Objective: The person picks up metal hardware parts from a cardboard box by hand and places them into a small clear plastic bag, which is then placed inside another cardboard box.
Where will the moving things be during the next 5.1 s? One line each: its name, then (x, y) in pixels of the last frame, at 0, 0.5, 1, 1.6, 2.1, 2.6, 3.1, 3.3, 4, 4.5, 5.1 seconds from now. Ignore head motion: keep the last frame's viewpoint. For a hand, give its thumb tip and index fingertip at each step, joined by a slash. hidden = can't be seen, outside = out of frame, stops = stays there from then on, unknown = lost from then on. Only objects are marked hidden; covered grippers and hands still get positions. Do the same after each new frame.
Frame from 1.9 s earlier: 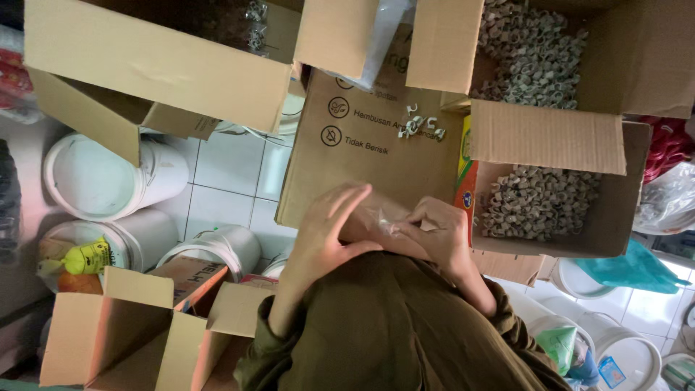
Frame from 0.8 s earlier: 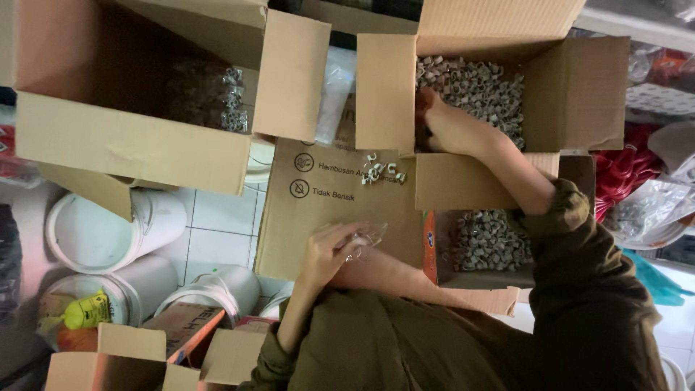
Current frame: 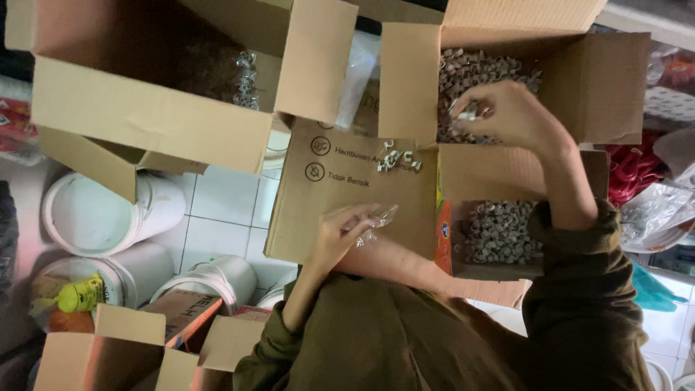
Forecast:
small clear plastic bag: (375, 225) (371, 233) (363, 233) (391, 212) (379, 225) (378, 252) (378, 242) (376, 241) (371, 259) (376, 249) (377, 243)
handful of grey cable clips: (467, 111) (500, 115) (432, 191) (425, 165) (421, 177) (421, 177) (421, 177) (421, 177) (421, 177) (421, 177) hidden
left hand: (370, 224)/(371, 206) (365, 233)/(371, 214) (355, 229)/(356, 221) (385, 201)/(396, 190) (380, 218)/(383, 207) (382, 263)/(377, 236) (374, 266)/(369, 221) (374, 269)/(364, 218) (388, 277)/(375, 229) (382, 261)/(366, 228) (386, 252)/(361, 217)
right hand: (459, 124)/(456, 112) (492, 121)/(496, 110) (438, 197)/(439, 190) (421, 186)/(418, 169) (428, 202)/(424, 171) (388, 266)/(389, 247) (388, 266)/(377, 250) (389, 261)/(376, 246) (390, 271)/(374, 249) (405, 244)/(401, 228) (403, 204)/(400, 191)

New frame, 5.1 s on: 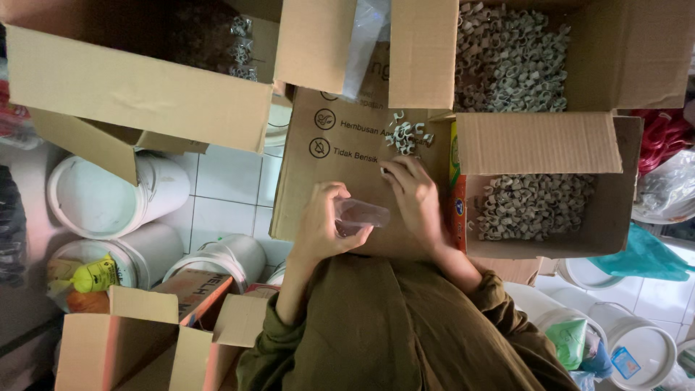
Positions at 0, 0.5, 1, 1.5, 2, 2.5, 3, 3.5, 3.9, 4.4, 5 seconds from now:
pinch of grey cable clips: (386, 169) (382, 170) (381, 211) (348, 206) (357, 208) (359, 211) hidden hidden hidden hidden hidden
pinch of grey cable clips: hidden hidden (408, 166) (408, 166) (408, 166) (408, 166) (409, 168) (410, 169) (401, 172) (397, 176) (420, 190)
left hand: (369, 224)/(344, 188) (368, 222)/(342, 186) (366, 226)/(344, 188) (368, 224)/(345, 193) (359, 233)/(347, 199) (360, 235)/(345, 198) (360, 234)/(344, 198) (364, 230)/(343, 196) stops
right hand: (388, 176)/(385, 163) (385, 178)/(388, 164) (385, 217)/(385, 202) (380, 226)/(362, 206) (383, 218)/(370, 205) (379, 222)/(369, 208) (407, 191)/(396, 173) (397, 183)/(408, 159) (397, 180)/(403, 161) (396, 180)/(397, 167) (431, 194)/(423, 185)

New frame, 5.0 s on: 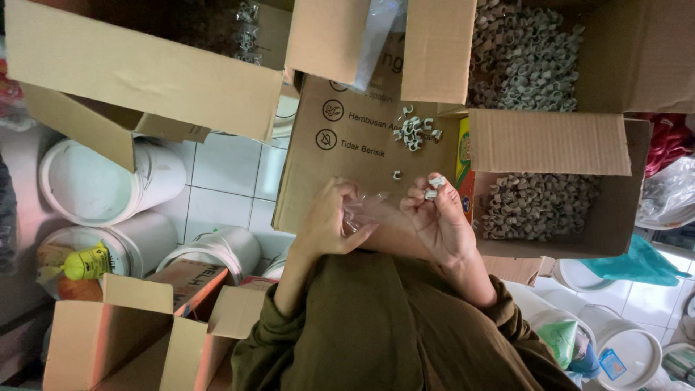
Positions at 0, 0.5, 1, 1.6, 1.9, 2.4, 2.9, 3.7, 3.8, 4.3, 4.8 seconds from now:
pinch of grey cable clips: (433, 188) (371, 201) hidden hidden hidden hidden hidden hidden hidden hidden hidden
pinch of grey cable clips: hidden hidden hidden (412, 164) (413, 167) (431, 205) (376, 205) hidden hidden hidden hidden
pinch of grey cable clips: hidden hidden hidden hidden hidden (404, 158) (404, 158) (400, 167) (400, 169) (421, 195) hidden
right hand: (444, 193)/(435, 182) (388, 216)/(382, 201) (396, 180)/(395, 170) (411, 173)/(420, 153) (411, 173)/(414, 161) (434, 214)/(424, 200) (390, 215)/(388, 201) (401, 177)/(398, 166) (401, 178)/(397, 168) (427, 201)/(431, 195) (406, 177)/(404, 165)

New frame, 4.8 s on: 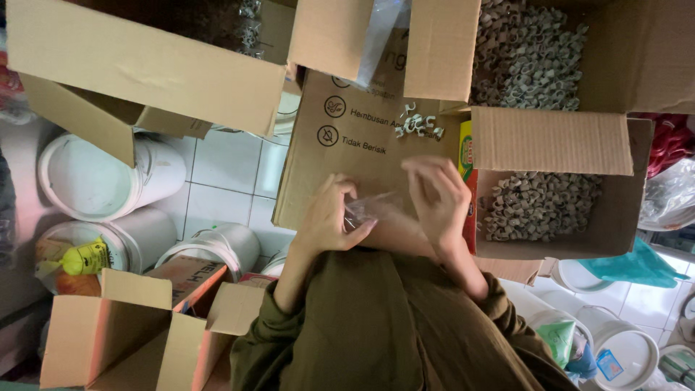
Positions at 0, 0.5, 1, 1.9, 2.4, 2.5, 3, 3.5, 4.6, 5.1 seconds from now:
small clear plastic bag: (367, 210) (368, 210) (369, 210) (365, 208) (364, 202) (360, 200) (343, 204) (357, 198) (352, 207) (372, 195)
pinch of grey cable clips: (401, 130) (396, 145) (393, 162) (390, 194) hidden hidden hidden hidden hidden hidden
pinch of grey cable clips: hidden hidden hidden hidden (416, 129) (418, 130) (403, 155) (408, 168) hidden hidden
left hand: (372, 221)/(351, 191) (372, 219)/(352, 193) (372, 219)/(352, 193) (372, 217)/(353, 193) (363, 208)/(351, 189) (358, 204)/(350, 181) (336, 195)/(322, 186) (372, 219)/(337, 205) (351, 222)/(340, 207) (379, 226)/(344, 171)
right hand: (406, 176)/(404, 164) (392, 164)/(400, 143) (394, 168)/(395, 158) (399, 200)/(399, 189) (413, 169)/(414, 149) (412, 158)/(420, 129) (402, 159)/(403, 148) (408, 171)/(410, 160) (362, 225)/(370, 200) (370, 220)/(376, 211)

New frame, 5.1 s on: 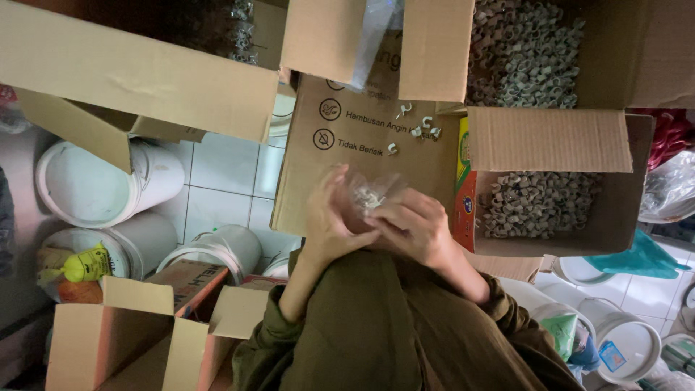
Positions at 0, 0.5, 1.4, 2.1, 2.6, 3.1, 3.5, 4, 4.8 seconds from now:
small clear plastic bag: (371, 195) (355, 211) (367, 214) (361, 209) (359, 208) (366, 205) (366, 205) (362, 205) (344, 188)
pinch of grey cable clips: (417, 131) (417, 131) (412, 137) (411, 186) (369, 207) hidden hidden hidden hidden
grey cable clip: (435, 133) (435, 133) (435, 133) (435, 133) (435, 133) (432, 134) (406, 167) (379, 209) hidden
left hand: (379, 226)/(343, 172) (369, 216)/(351, 183) (376, 216)/(354, 187) (375, 213)/(354, 182) (377, 217)/(352, 182) (375, 210)/(352, 181) (374, 211)/(352, 181) (372, 213)/(352, 179) (361, 202)/(336, 170)
right hand: (370, 221)/(377, 212) (408, 180)/(411, 168) (406, 143)/(408, 127) (420, 184)/(416, 176) (373, 220)/(375, 201) (406, 166)/(421, 147) (408, 171)/(404, 164) (384, 219)/(391, 213) (367, 218)/(373, 167)

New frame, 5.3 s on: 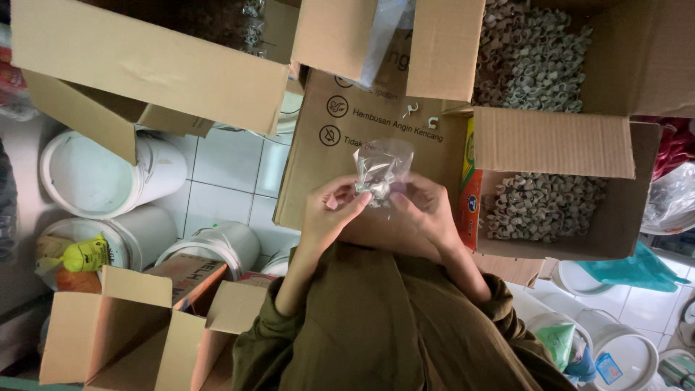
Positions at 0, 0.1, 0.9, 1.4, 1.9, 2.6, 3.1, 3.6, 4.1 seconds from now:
small clear plastic bag: (380, 174) (386, 179) (383, 189) (376, 198) (388, 171) (388, 182) (389, 174) (383, 177) (381, 203)
left hand: (369, 197)/(366, 177) (369, 202)/(367, 184) (358, 190)/(352, 173) (367, 177)/(355, 181) (374, 200)/(375, 182) (388, 204)/(384, 186) (386, 200)/(382, 191) (366, 189)/(376, 187) (364, 196)/(373, 196)
right hand: (395, 193)/(389, 179) (401, 199)/(395, 178) (396, 192)/(383, 189) (371, 221)/(367, 197) (396, 188)/(386, 179) (398, 194)/(395, 179) (408, 177)/(411, 154) (410, 182)/(410, 169) (386, 212)/(388, 193)

